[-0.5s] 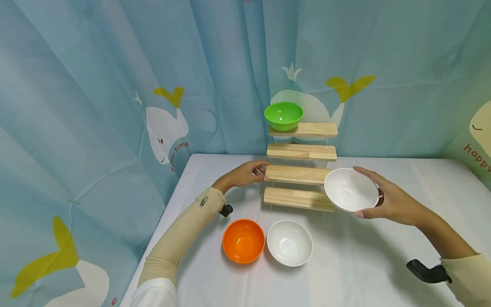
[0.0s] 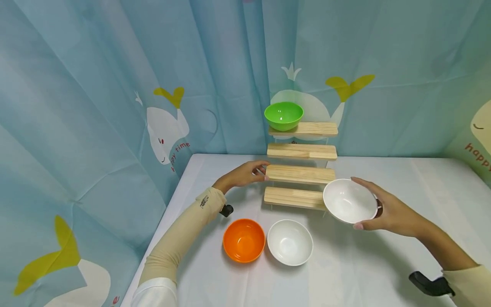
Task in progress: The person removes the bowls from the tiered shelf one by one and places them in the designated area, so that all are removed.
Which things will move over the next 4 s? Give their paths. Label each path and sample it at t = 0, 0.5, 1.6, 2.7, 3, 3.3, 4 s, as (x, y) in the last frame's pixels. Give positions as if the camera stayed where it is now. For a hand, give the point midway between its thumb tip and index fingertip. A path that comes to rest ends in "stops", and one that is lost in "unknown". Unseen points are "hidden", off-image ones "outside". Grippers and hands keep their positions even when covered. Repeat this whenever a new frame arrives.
white bowl: (350, 201) (348, 212) (340, 233) (339, 243) stops
right hand: (363, 202) (361, 213) (353, 233) (352, 242) stops

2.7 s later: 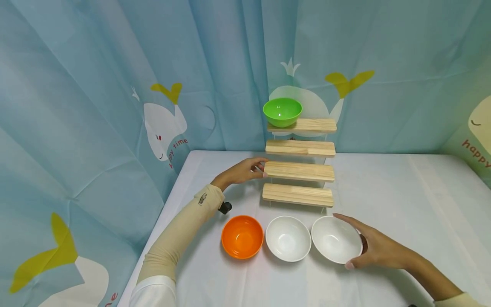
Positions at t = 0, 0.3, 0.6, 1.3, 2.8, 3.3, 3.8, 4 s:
right hand: (350, 238) (350, 239) (350, 239) (353, 238) (365, 160) (342, 133) (328, 118) (322, 113)

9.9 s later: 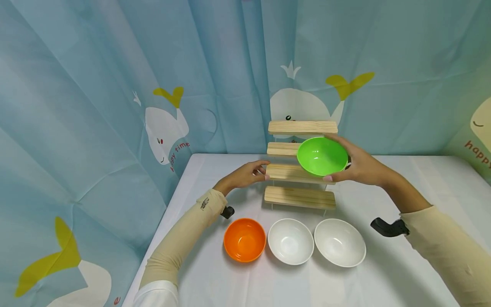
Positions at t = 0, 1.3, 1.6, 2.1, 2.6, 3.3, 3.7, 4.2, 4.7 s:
green bowl: (322, 157) (354, 182) (360, 187) (369, 193) (379, 205) (390, 223) (392, 231) (392, 240) (394, 244)
right hand: (335, 156) (367, 181) (372, 187) (382, 194) (393, 205) (405, 221) (408, 230) (407, 237) (408, 240)

